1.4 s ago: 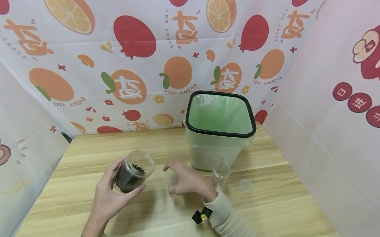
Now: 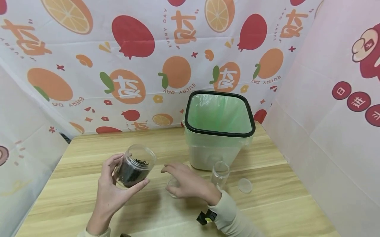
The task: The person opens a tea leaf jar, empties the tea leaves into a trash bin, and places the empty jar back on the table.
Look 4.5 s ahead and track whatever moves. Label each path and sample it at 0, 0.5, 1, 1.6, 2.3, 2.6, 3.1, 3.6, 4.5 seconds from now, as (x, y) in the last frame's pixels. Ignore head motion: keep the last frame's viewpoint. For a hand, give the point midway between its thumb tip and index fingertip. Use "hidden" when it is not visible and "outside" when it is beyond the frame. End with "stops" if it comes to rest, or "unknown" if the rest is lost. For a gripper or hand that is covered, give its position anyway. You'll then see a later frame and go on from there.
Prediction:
clear plastic tea jar: (136, 166) (137, 159) (149, 144) (168, 125) (190, 113) (197, 113) stops
left hand: (123, 169) (123, 163) (137, 148) (157, 127) (175, 115) (180, 111) (184, 112) (186, 111) (188, 110)
right hand: (153, 180) (161, 162) (188, 139) (220, 122) (234, 118) (236, 119) (234, 121) (227, 121) (204, 119)

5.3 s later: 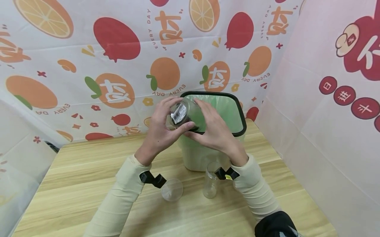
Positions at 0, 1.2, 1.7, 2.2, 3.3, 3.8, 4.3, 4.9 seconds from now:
clear plastic tea jar: (185, 113) (188, 114) (188, 114) (188, 112) (200, 105) (196, 111) (199, 108) (193, 110)
left hand: (177, 112) (156, 131) (139, 147) (129, 157) (121, 165) stops
right hand: (178, 117) (178, 117) (178, 117) (179, 116) (189, 107) (186, 113) (187, 111) (182, 115)

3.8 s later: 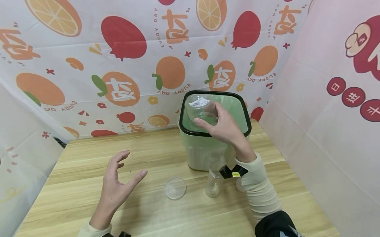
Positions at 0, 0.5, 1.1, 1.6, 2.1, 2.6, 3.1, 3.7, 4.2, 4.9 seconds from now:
clear plastic tea jar: (201, 110) (204, 108) (198, 110) (200, 108) (201, 108) (197, 108) (189, 114) (177, 126) (168, 137) (161, 143)
left hand: (126, 164) (126, 165) (125, 165) (124, 165) (125, 161) (123, 157) (126, 147) (135, 137) (143, 135) (149, 140)
right hand: (191, 112) (193, 110) (188, 115) (190, 112) (191, 110) (188, 110) (182, 112) (169, 125) (161, 136) (155, 143)

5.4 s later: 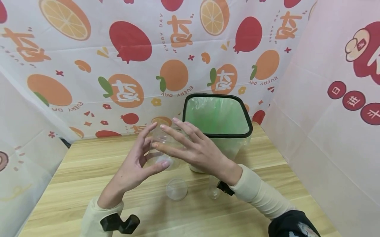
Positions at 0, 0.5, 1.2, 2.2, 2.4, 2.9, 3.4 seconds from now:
clear plastic tea jar: (161, 146) (157, 148) (139, 157) (134, 176) (134, 180) (136, 186) (136, 186)
left hand: (150, 144) (142, 148) (128, 162) (124, 182) (124, 185) stops
right hand: (158, 143) (161, 140) (175, 136) (196, 142) (199, 143) (205, 144) (208, 144)

